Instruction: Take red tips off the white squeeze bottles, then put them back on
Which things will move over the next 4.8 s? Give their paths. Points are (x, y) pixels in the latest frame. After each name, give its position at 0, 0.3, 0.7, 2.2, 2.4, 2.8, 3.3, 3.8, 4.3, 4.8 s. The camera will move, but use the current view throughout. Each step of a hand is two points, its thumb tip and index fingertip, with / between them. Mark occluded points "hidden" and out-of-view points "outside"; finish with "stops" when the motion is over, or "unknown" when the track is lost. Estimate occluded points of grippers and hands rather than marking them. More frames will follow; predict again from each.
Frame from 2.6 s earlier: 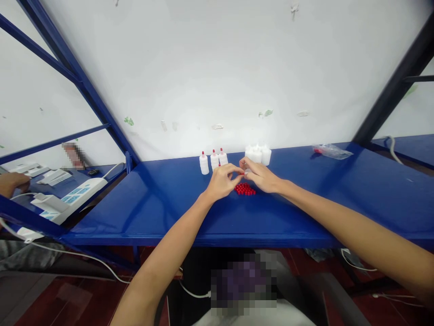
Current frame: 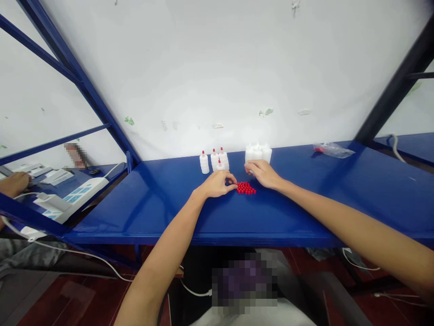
white squeeze bottle: (251, 170) (251, 173) (249, 175) (249, 169) (248, 173) (249, 174) (249, 174) (239, 171) (208, 162) (212, 162)
small red tip: (237, 186) (237, 173) (242, 171) hidden hidden hidden hidden hidden hidden hidden
left hand: (237, 187)/(237, 186) (239, 174)/(238, 174) (242, 170)/(243, 168) (225, 160)/(222, 160) (242, 162)/(242, 162) (246, 168)/(247, 165) (247, 169)/(248, 168) (247, 171)/(247, 168) (210, 150)/(211, 147) (218, 155)/(216, 150)
right hand: (246, 165)/(249, 174) (246, 165)/(249, 178) (241, 167)/(245, 180) (241, 162)/(241, 168) (242, 159)/(241, 171) (243, 165)/(245, 175) (245, 167)/(247, 177) (244, 168)/(241, 169) (269, 149)/(269, 141) (269, 152)/(269, 152)

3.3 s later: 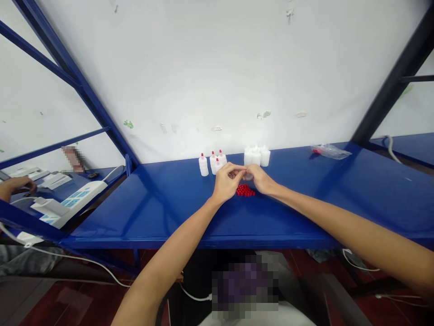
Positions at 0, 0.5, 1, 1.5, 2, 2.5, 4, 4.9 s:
white squeeze bottle: (248, 176) (238, 173) (207, 164) (211, 164) hidden hidden hidden hidden
white squeeze bottle: hidden hidden (264, 159) (267, 161) (249, 172) stops
left hand: (246, 171)/(247, 170) (246, 173)/(246, 170) (209, 153)/(210, 149) (217, 157)/(215, 152) (234, 182)/(242, 179) (236, 189)/(244, 185) (240, 188)/(243, 185) (240, 188)/(242, 186)
right hand: (244, 170)/(246, 180) (243, 170)/(240, 172) (267, 151)/(267, 143) (267, 154)/(267, 154) (246, 165)/(247, 169) (242, 173)/(242, 168) (242, 172)/(240, 171) (243, 172)/(241, 172)

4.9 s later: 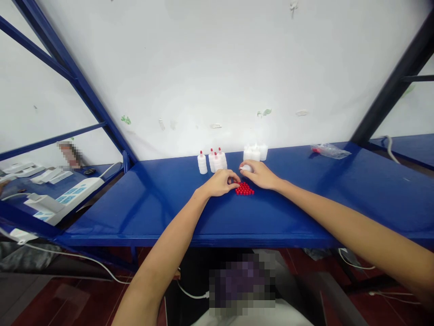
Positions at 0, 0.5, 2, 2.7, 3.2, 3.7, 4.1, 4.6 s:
white squeeze bottle: (247, 168) (247, 169) (246, 174) (220, 172) stops
small red tip: (239, 185) (239, 184) (240, 171) (225, 186) stops
left hand: (239, 186)/(241, 184) (240, 186)/(241, 186) (241, 172)/(243, 171) (217, 171)/(218, 173) (222, 163)/(221, 163) (240, 175)/(244, 174) (222, 160)/(221, 159) (216, 167)/(219, 161)
right hand: (241, 171)/(240, 170) (241, 171)/(239, 171) (239, 169)/(246, 178) (240, 165)/(245, 175) (240, 164)/(242, 175) (238, 171)/(240, 179) (237, 165)/(237, 169) (243, 165)/(243, 171)

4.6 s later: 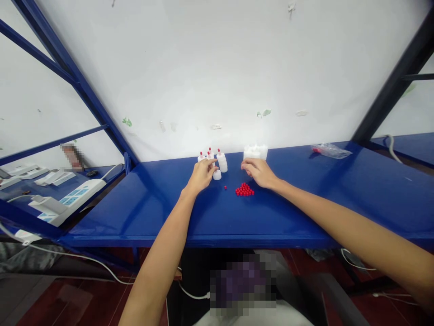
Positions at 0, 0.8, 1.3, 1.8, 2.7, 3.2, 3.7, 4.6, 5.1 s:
small red tip: (225, 187) (225, 187) (225, 187) (225, 187) (241, 170) (239, 169) hidden hidden hidden
left hand: (217, 168)/(219, 162) (241, 175)/(244, 166) (221, 157)/(219, 158) (216, 163)/(216, 163) (242, 171)/(240, 170) (243, 178)/(244, 176) (218, 157)/(216, 157) (218, 161)/(218, 163) (234, 191)/(236, 190)
right hand: (243, 165)/(243, 172) (241, 171)/(236, 168) (246, 167)/(240, 161) (242, 172)/(239, 177) (243, 166)/(246, 181) (238, 173)/(239, 175) (248, 165)/(243, 166) (243, 160)/(241, 160) (244, 163)/(246, 165)

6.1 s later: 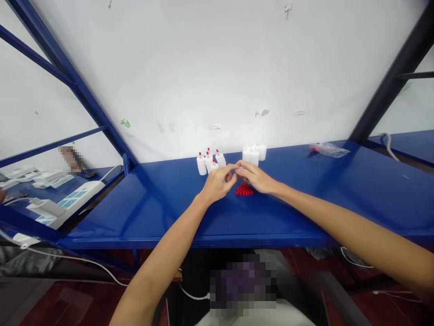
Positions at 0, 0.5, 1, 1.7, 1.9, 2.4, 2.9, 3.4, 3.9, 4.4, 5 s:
white squeeze bottle: (245, 173) (224, 157) (208, 164) stops
white squeeze bottle: (254, 156) (254, 157) (253, 159) (248, 166) (248, 168) (249, 167) (248, 168) (246, 169) (244, 173) (244, 175) (224, 176)
small red tip: (237, 169) (218, 157) hidden hidden hidden hidden hidden hidden hidden hidden hidden
small red tip: hidden hidden hidden hidden hidden hidden (241, 188) (236, 178) (236, 172) hidden hidden
left hand: (235, 176)/(240, 170) (221, 159)/(219, 158) (211, 155)/(211, 155) (238, 184)/(234, 186) (247, 197)/(234, 192) (245, 194)/(236, 193) (244, 192)/(236, 193) (236, 179)/(231, 183) (237, 176)/(234, 181) (242, 178)/(242, 183) (226, 176)/(220, 183)
right hand: (236, 170)/(236, 174) (237, 164)/(236, 159) (256, 152)/(255, 151) (243, 170)/(246, 167) (243, 171)/(246, 167) (244, 172)/(243, 168) (245, 171)/(242, 169) (241, 172)/(240, 173) (235, 171)/(241, 180) (237, 175)/(241, 182) (240, 163)/(247, 176)

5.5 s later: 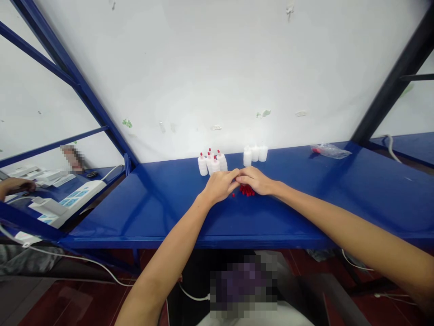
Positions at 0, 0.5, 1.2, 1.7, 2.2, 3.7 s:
small red tip: hidden hidden (220, 168) (236, 171) hidden (223, 165)
left hand: (240, 180)/(238, 180) (240, 181)/(241, 178) (225, 166)/(220, 173) (240, 174)/(234, 175) (240, 178)/(240, 178) (237, 190)/(229, 195)
right hand: (236, 178)/(238, 186) (239, 177)/(246, 184) (239, 164)/(237, 167) (237, 169)/(235, 173) (238, 176)/(235, 175) (244, 161)/(248, 174)

